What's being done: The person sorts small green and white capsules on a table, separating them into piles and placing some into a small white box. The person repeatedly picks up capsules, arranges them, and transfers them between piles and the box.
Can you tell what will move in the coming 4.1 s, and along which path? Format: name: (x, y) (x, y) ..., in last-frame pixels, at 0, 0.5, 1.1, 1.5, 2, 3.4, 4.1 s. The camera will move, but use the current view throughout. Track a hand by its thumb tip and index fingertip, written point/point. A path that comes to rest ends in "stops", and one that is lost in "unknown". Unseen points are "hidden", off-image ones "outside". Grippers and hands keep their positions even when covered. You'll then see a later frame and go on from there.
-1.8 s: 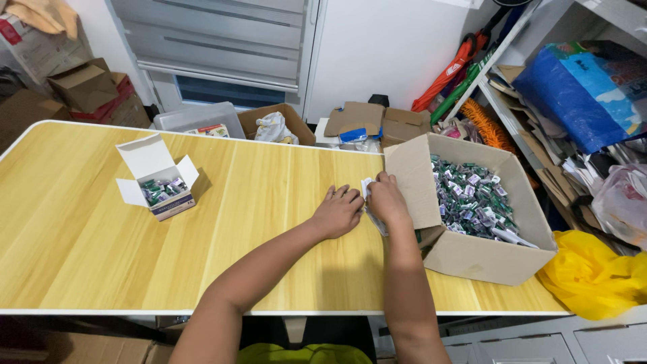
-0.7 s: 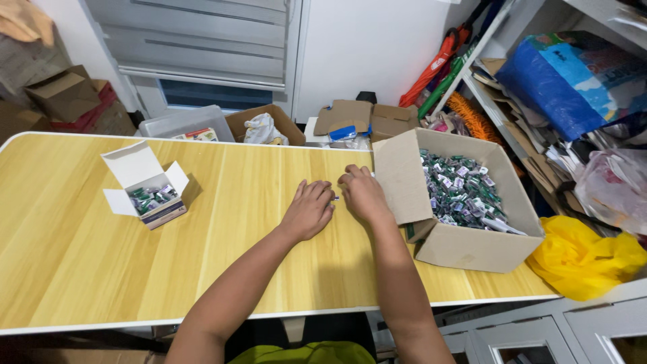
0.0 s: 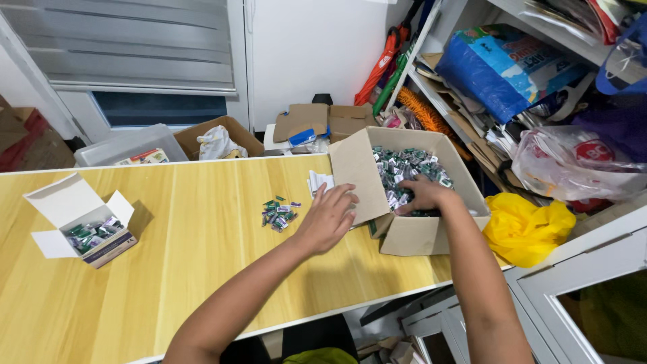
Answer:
large handful of green and white capsules: hidden (420, 161) (210, 211) (229, 221) (238, 217) (228, 208) (229, 209)
left hand: (351, 215)/(354, 203) (264, 198)/(265, 190) (195, 197)/(207, 190) (203, 197)/(216, 191) (232, 226)/(222, 191) (256, 239)/(258, 229) (258, 262)/(257, 246)
right hand: (402, 213)/(398, 183) (418, 174)/(412, 157) (219, 217)/(204, 199) (231, 216)/(220, 200) (276, 210)/(271, 202) (273, 224)/(275, 223) (293, 220)/(291, 216)

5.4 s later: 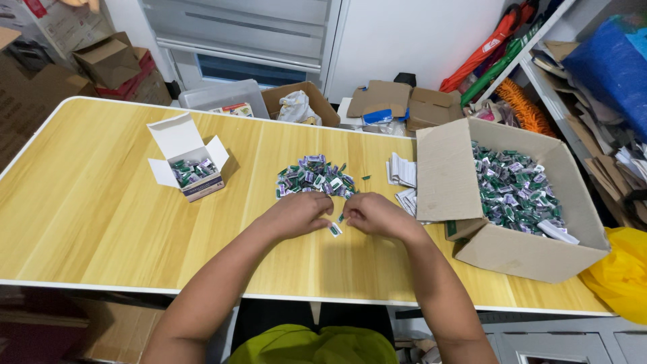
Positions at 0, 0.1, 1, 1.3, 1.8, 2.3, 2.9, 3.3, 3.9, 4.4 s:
green capsule in white blister: (335, 230) (335, 230) (335, 230) (335, 227) (324, 231) (245, 211) (239, 214) stops
green capsule in white blister: hidden hidden hidden hidden hidden (337, 206) (322, 223) (319, 225) (319, 225) (274, 235)
left hand: (328, 227)/(325, 214) (328, 232)/(331, 213) (329, 233)/(329, 216) (329, 234)/(331, 215) (320, 236)/(318, 227) (240, 215)/(238, 209) (304, 238)/(307, 215) (322, 235)/(318, 213) (312, 230)/(317, 220) (268, 244)/(270, 222)
right hand: (350, 223)/(350, 217) (347, 221)/(341, 213) (343, 221)/(351, 219) (339, 218)/(346, 216) (356, 204)/(357, 196) (338, 210)/(339, 206) (325, 226)/(327, 217) (324, 219)/(325, 217) (337, 206)/(335, 204) (357, 203)/(358, 192)

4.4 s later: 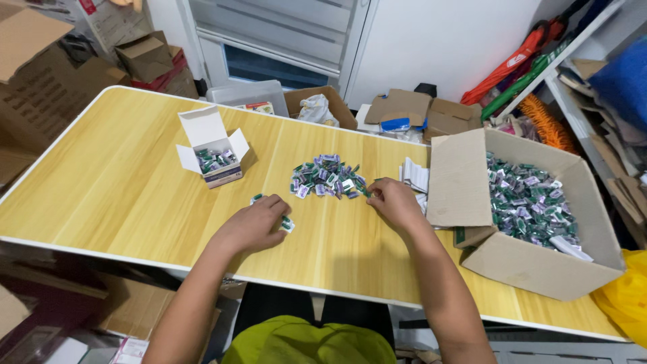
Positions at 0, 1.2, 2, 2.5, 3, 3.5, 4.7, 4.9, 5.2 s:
green capsule in white blister: (287, 225) (254, 220) stops
green capsule in white blister: (368, 194) (357, 219) (352, 218) (338, 227) (337, 227) (322, 227) hidden hidden (268, 216)
left hand: (281, 233)/(284, 213) (341, 228)/(334, 228) (332, 221)/(329, 218) (334, 229)/(333, 218) (318, 209)/(314, 206) (281, 231)/(281, 227) (289, 221)/(280, 219) (327, 218)/(318, 214) (328, 220)/(320, 218)
right hand: (369, 202)/(371, 192) (354, 214)/(351, 210) (351, 215)/(354, 213) (339, 221)/(339, 219) (339, 227)/(339, 220) (325, 229)/(324, 223) (368, 188)/(366, 185) (368, 193)/(363, 189) (369, 206)/(367, 202)

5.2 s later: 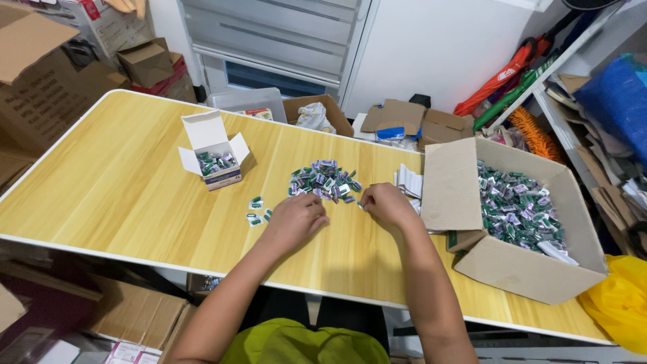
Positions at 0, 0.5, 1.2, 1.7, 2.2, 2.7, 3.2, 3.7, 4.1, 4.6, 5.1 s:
green capsule in white blister: (254, 218) (254, 218) (254, 218) (254, 218) (254, 218) (254, 218) (249, 217) (245, 215) (241, 215) (238, 213) hidden
left hand: (327, 221)/(319, 219) (298, 212)/(296, 210) (297, 214)/(294, 211) (289, 202)/(286, 203) (246, 216)/(245, 203) (253, 208)/(253, 207) (246, 220)/(246, 213) (268, 218)/(270, 215) (256, 219)/(262, 213) (224, 207)/(233, 201) (241, 205)/(247, 197)
right hand: (367, 208)/(365, 204) (355, 193)/(352, 188) (364, 191)/(365, 187) (341, 229)/(339, 226) (331, 220)/(329, 217) (329, 221)/(329, 217) (331, 221)/(329, 217) stops

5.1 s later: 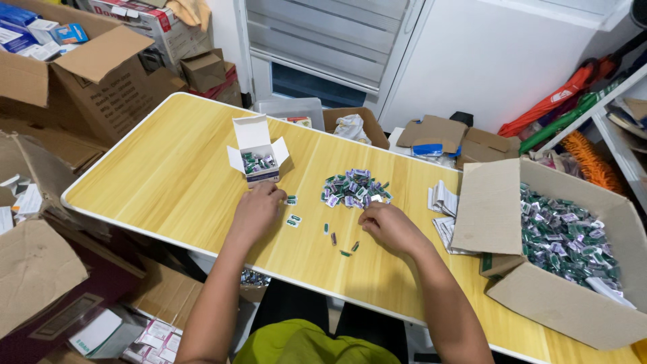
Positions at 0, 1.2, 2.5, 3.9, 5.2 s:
large handful of green and white capsules: (355, 189) (355, 189) (355, 189) (377, 196) (392, 190)
left hand: (277, 204)/(283, 198) (310, 236)/(310, 234) (296, 234)/(268, 194) (270, 204)/(266, 200) (358, 156)/(361, 157)
right hand: (365, 225)/(364, 223) (346, 255)/(346, 239) (294, 201)/(287, 195) (346, 185)/(348, 177) (405, 192)/(402, 189)

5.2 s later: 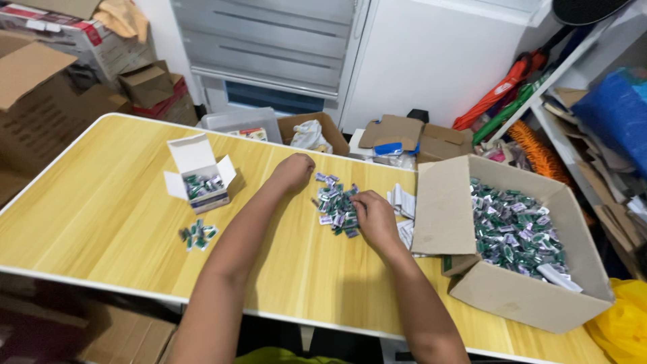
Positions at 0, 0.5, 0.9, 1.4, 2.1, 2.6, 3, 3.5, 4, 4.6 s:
purple-printed capsule blister: hidden hidden (317, 226) (308, 239) (308, 239) (308, 239) (307, 242) (296, 263) stops
purple-printed capsule blister: hidden (309, 210) (286, 211) (285, 211) (283, 207) stops
left hand: (309, 169)/(312, 169) (307, 211)/(304, 208) (280, 212)/(280, 211) (283, 208)/(279, 208) (279, 207)/(281, 204) (274, 201)/(279, 198) stops
right hand: (355, 203)/(353, 200) (337, 217)/(334, 212) (319, 230)/(317, 226) (329, 228)/(327, 224) (343, 224)/(342, 220) (312, 228)/(311, 224) (305, 248)/(302, 237) (341, 234)/(338, 225) (321, 243)/(323, 238) (355, 238)/(348, 227)

